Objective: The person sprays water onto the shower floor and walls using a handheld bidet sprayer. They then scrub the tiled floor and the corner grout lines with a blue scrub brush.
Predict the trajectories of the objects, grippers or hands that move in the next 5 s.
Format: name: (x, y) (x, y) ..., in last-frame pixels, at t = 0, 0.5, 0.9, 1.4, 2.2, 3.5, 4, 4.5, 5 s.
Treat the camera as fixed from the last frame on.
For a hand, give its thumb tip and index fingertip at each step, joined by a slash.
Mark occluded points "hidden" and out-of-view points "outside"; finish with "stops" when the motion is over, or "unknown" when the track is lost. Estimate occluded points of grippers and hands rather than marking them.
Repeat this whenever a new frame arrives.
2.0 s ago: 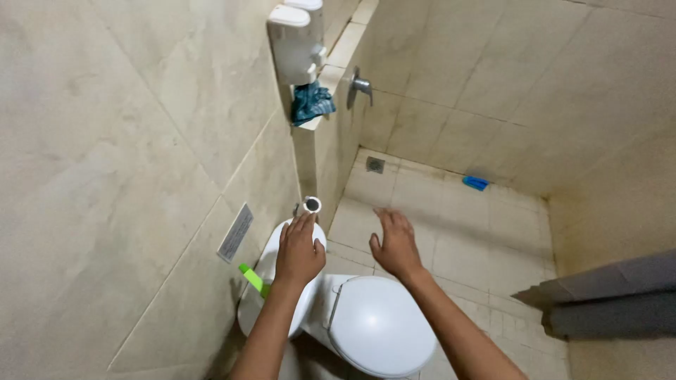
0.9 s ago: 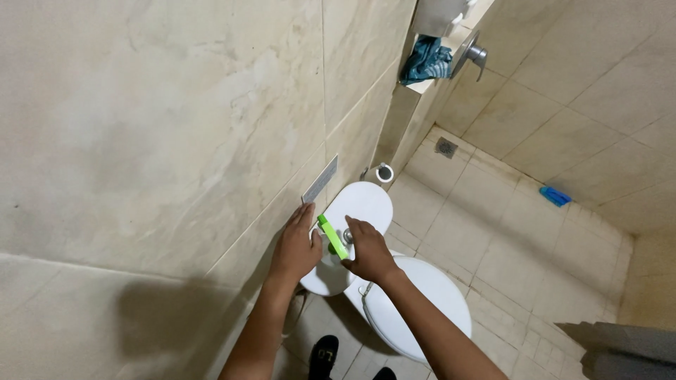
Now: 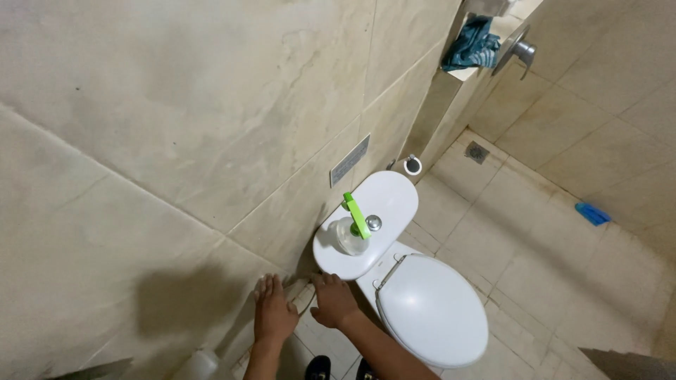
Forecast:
white handheld bidet sprayer: (261, 285) (287, 302) (281, 306) (293, 312) (463, 328) (660, 250) (604, 219) (589, 217) (578, 221)
left hand: (287, 301)/(273, 274) (288, 306)/(284, 278) (287, 309)/(284, 300) (295, 305)/(287, 304) (462, 328)/(445, 314) (564, 295)/(546, 298) (539, 277)/(531, 280) (532, 262)/(525, 272) (524, 266)/(517, 277)
right hand: (313, 313)/(314, 276) (288, 311)/(290, 279) (281, 324)/(285, 304) (285, 333)/(290, 300) (444, 334)/(455, 323) (672, 233)/(650, 248) (614, 202)/(599, 218) (571, 207)/(574, 215) (578, 214)/(572, 226)

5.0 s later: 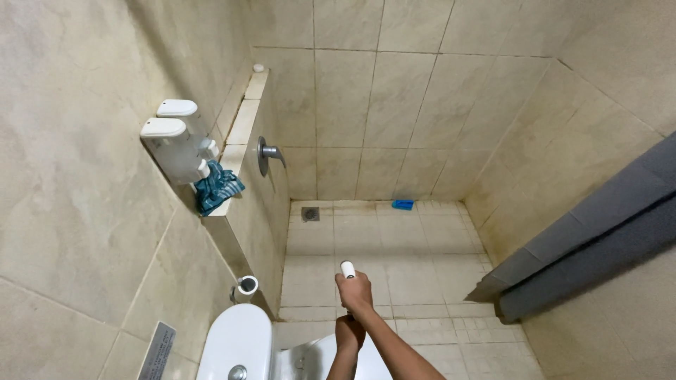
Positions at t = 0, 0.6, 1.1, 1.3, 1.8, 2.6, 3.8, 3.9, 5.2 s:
white handheld bidet sprayer: (349, 272) (349, 272) (372, 267) (395, 266) (422, 272) (482, 290) (496, 309) (498, 311) (426, 291)
left hand: (358, 314)/(360, 327) (362, 318)/(363, 329) (377, 312)/(376, 325) (396, 306)/(391, 325) (422, 321)/(422, 333) (473, 343)/(471, 354) (483, 360)/(480, 370) (483, 361)/(482, 372) (428, 346)/(430, 355)
right hand: (339, 276)/(343, 286) (340, 272)/(343, 286) (361, 267)/(363, 282) (384, 264)/(385, 278) (413, 270)/(414, 286) (474, 284)/(473, 300) (490, 304)/(484, 319) (489, 306)/(485, 321) (418, 291)/(419, 309)

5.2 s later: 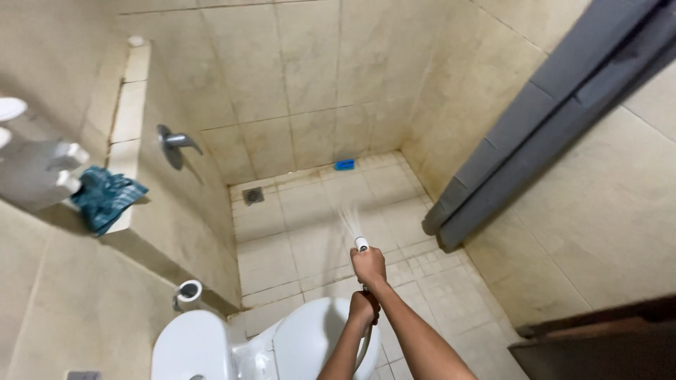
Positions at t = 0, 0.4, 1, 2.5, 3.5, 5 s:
white handheld bidet sprayer: (362, 246) (308, 248) (274, 259) (264, 296) (269, 279) (305, 253)
left hand: (374, 295)/(376, 303) (333, 293)/(334, 299) (307, 306)/(299, 310) (301, 331)/(300, 346) (297, 316)/(300, 332) (328, 297)/(326, 310)
right hand: (353, 248)/(357, 264) (299, 252)/(306, 266) (259, 268)/(266, 272) (255, 308)/(261, 312) (254, 288)/(265, 301) (292, 259)/(300, 274)

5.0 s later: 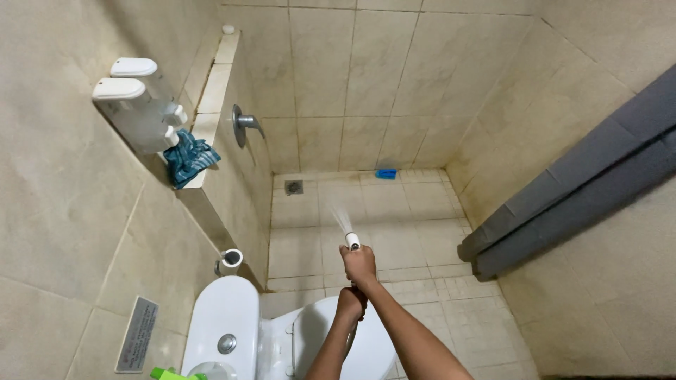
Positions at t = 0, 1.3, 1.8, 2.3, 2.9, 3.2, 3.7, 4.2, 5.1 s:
white handheld bidet sprayer: (353, 243) (432, 253) (461, 268) (475, 286) (453, 291) (397, 266) (284, 266) (250, 291) (262, 294)
left hand: (365, 290)/(362, 301) (425, 303)/(426, 312) (450, 316)/(447, 328) (457, 337)/(455, 346) (444, 342)/(438, 351) (396, 310)/(395, 323) (316, 303)/(317, 312) (295, 322)/(291, 326) (303, 328)/(299, 327)
right hand: (342, 245)/(347, 261) (422, 250)/(424, 265) (453, 264)/(450, 279) (467, 283)/(461, 297) (442, 291)/(441, 304) (380, 264)/(384, 270) (274, 278)/(281, 285) (233, 308)/(244, 312) (238, 313)/(249, 327)

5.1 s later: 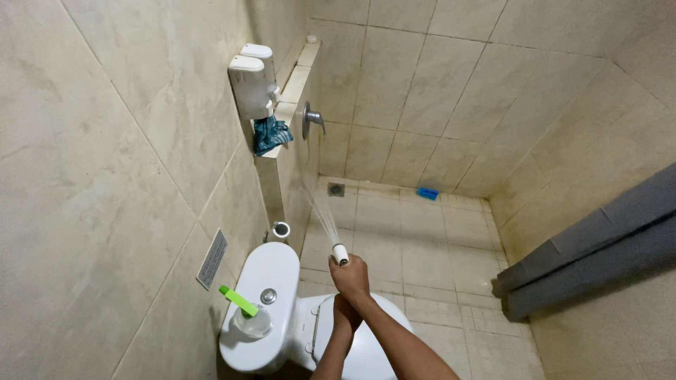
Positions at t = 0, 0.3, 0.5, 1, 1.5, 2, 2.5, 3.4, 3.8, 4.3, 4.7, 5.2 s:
white handheld bidet sprayer: (340, 255) (353, 237) (366, 217) (397, 180) (405, 172) (422, 177) (455, 188) (523, 226) (548, 242) (543, 245) (527, 243) (497, 227)
left hand: (363, 298)/(359, 298) (369, 279)/(366, 279) (378, 259)/(373, 255) (401, 224)/(394, 222) (407, 215)/(401, 213) (419, 222)/(414, 220) (445, 233)/(439, 233) (501, 272)/(494, 270) (522, 289)/(514, 284) (517, 293)/(508, 292) (503, 289)/(494, 291) (477, 264)/(470, 269)
right hand: (330, 257)/(336, 272) (344, 235)/(349, 248) (361, 212)/(367, 228) (394, 169)/(399, 184) (401, 157)/(403, 172) (418, 162)/(419, 177) (451, 170)/(451, 187) (523, 206)/(520, 225) (550, 223)/(544, 240) (543, 228)/(536, 244) (523, 229)/(517, 244) (487, 216)/(485, 224)

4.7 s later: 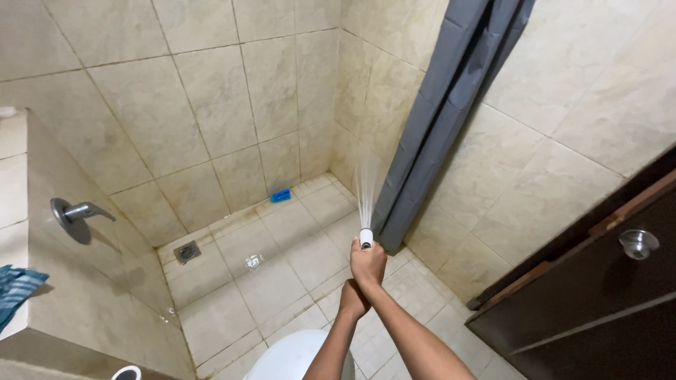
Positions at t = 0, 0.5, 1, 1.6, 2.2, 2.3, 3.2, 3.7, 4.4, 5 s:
white handheld bidet sprayer: (367, 241) (337, 242) (306, 245) (249, 280) (219, 284) (214, 285) (190, 298) (199, 302) (202, 308) (214, 309)
left hand: (374, 288)/(369, 294) (343, 285)/(341, 291) (319, 285)/(316, 294) (285, 303)/(277, 300) (259, 311)/(252, 312) (254, 314)/(248, 316) (230, 324)/(230, 328) (245, 320)/(240, 324) (250, 326)/(244, 331) (261, 333)/(257, 336)
right hand: (356, 237)/(359, 253) (322, 243)/(326, 250) (289, 238)/(293, 235) (224, 286)/(233, 261) (189, 298)/(201, 267) (184, 300)/(196, 268) (164, 326)/(176, 328) (175, 320)/(186, 329) (177, 328)/(186, 336) (194, 327)/(203, 336)

